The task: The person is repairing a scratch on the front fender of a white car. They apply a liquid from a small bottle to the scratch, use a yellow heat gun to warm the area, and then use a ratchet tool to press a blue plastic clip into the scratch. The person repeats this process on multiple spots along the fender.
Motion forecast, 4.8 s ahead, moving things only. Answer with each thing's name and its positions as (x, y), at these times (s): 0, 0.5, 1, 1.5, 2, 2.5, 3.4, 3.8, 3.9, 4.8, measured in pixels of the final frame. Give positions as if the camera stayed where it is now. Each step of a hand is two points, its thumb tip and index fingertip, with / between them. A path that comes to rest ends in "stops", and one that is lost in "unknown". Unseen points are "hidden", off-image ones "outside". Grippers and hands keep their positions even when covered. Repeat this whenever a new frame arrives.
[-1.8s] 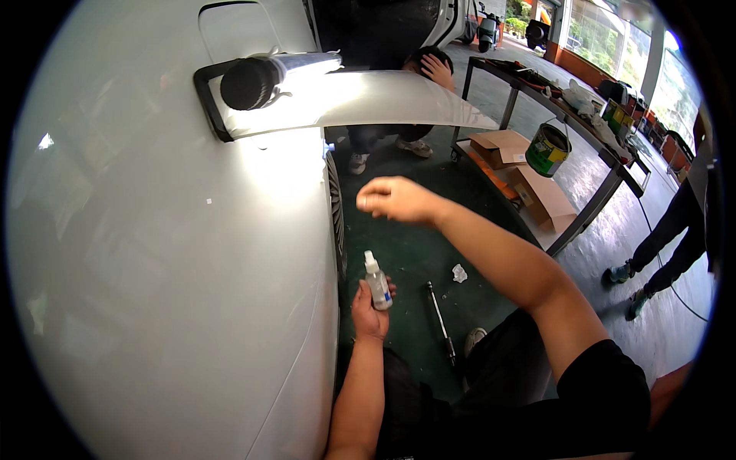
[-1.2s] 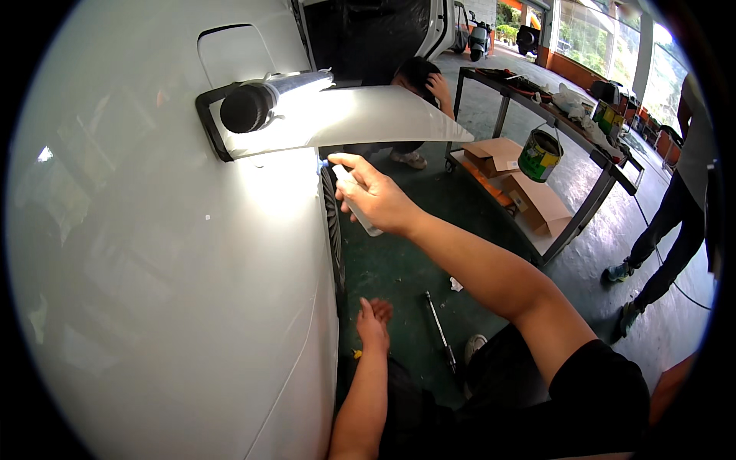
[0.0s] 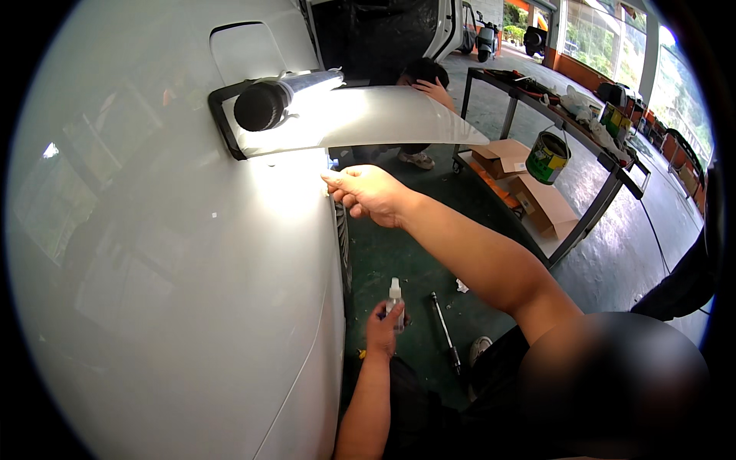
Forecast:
small clear spray bottle: (396, 306) (396, 328) (394, 330) (393, 330) (394, 333) (400, 334) (399, 334) (400, 341) (404, 340) (402, 329)
crumpled white tissue: (462, 286) (462, 286) (462, 286) (462, 286) (462, 286) (462, 286) (462, 286) (462, 286) (462, 286) (391, 243)
small white wad: (330, 178) (332, 186) (331, 187) (367, 202) (450, 263) (593, 122) hidden hidden hidden hidden
small blue pen-like tool: (382, 314) (385, 335) (383, 337) (383, 337) hidden hidden hidden hidden (417, 351) hidden
left hand: (400, 304)/(399, 303) (400, 325)/(398, 327) (397, 326)/(396, 327) (396, 327)/(396, 327) (390, 325)/(394, 326) (397, 328)/(399, 329) (389, 330)/(398, 328) (391, 336)/(399, 331) (394, 336)/(403, 332) (394, 324)/(403, 323)
right hand: (328, 180)/(335, 193) (330, 182)/(335, 187) (327, 183)/(336, 193) (365, 197)/(371, 204) (444, 268)/(446, 260) (592, 133)/(600, 125) (431, 329)/(428, 323) (463, 311)/(461, 297) (461, 307)/(461, 293) (406, 228)/(404, 228)

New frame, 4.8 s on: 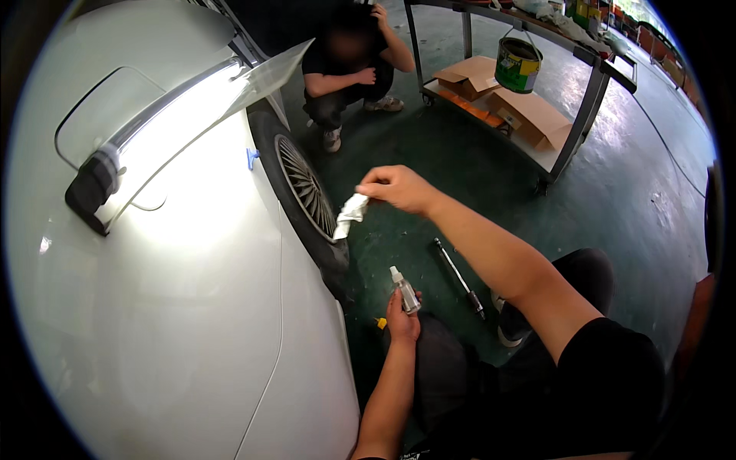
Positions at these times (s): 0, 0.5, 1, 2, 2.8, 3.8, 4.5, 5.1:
small clear spray bottle: (406, 292) (404, 289) (397, 285) (385, 277) (418, 265) (432, 255) (409, 290) (420, 287)
crumpled white tissue: (351, 214) (255, 180) (253, 200) (272, 217) (328, 250) (415, 248) (415, 206) (453, 227)
small blue pen-like tool: hidden hidden hidden hidden (406, 277) (421, 268) hidden hidden
left hand: (396, 289)/(405, 285) (395, 290)/(401, 285) (387, 293)/(392, 285) (393, 292)/(388, 281) (417, 269)/(418, 269) (428, 263)/(423, 266) (406, 285)/(410, 284) (412, 283)/(419, 281)
right hand: (366, 191)/(365, 191) (245, 164)/(247, 146) (237, 224)/(243, 170) (257, 260)/(265, 206) (330, 224)/(321, 206) (410, 237)/(406, 229) (419, 201)/(409, 195) (444, 200)/(438, 198)

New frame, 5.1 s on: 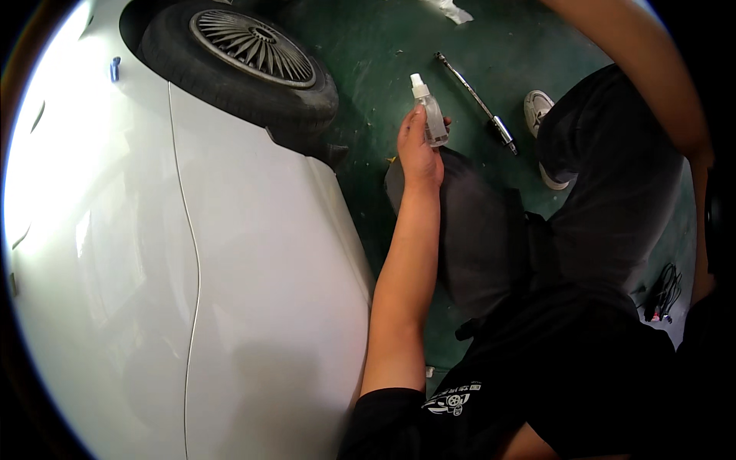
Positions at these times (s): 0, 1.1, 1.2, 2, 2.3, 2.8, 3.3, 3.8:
small clear spray bottle: (430, 113) (426, 118) (422, 117) (424, 104) (423, 93) (467, 52) (500, 9) hidden
crumpled white tissue: (450, 10) (442, 41) (451, 53) (486, 72) (480, 128) stops
small blue pen-like tool: hidden hidden hidden (411, 129) (408, 120) (438, 120) (442, 81) hidden
left hand: (416, 109)/(426, 105) (411, 113)/(423, 106) (405, 116)/(421, 109) (400, 112)/(415, 86) (399, 107)/(400, 86) (417, 104)/(427, 105) (400, 80)/(419, 69) (273, 175)/(269, 170)
right hand: outside (433, 27)/(424, 23) (441, 40)/(431, 38) (474, 63)/(467, 59) (421, 75)/(411, 75) (468, 59)/(463, 50) (451, 80)/(425, 74) unknown

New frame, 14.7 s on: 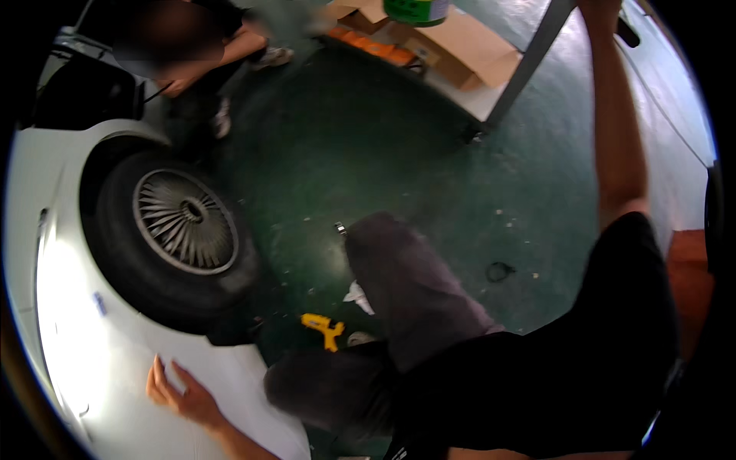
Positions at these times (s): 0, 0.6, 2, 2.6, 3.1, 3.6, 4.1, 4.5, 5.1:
left hand: (169, 366)/(155, 357) (173, 369)/(160, 360) (207, 359)/(202, 360) (205, 367)/(191, 364) (168, 433)/(140, 396) outside outside unknown
right hand: outside (374, 242)/(377, 219) (345, 301)/(339, 297) (329, 287)/(329, 285) stops

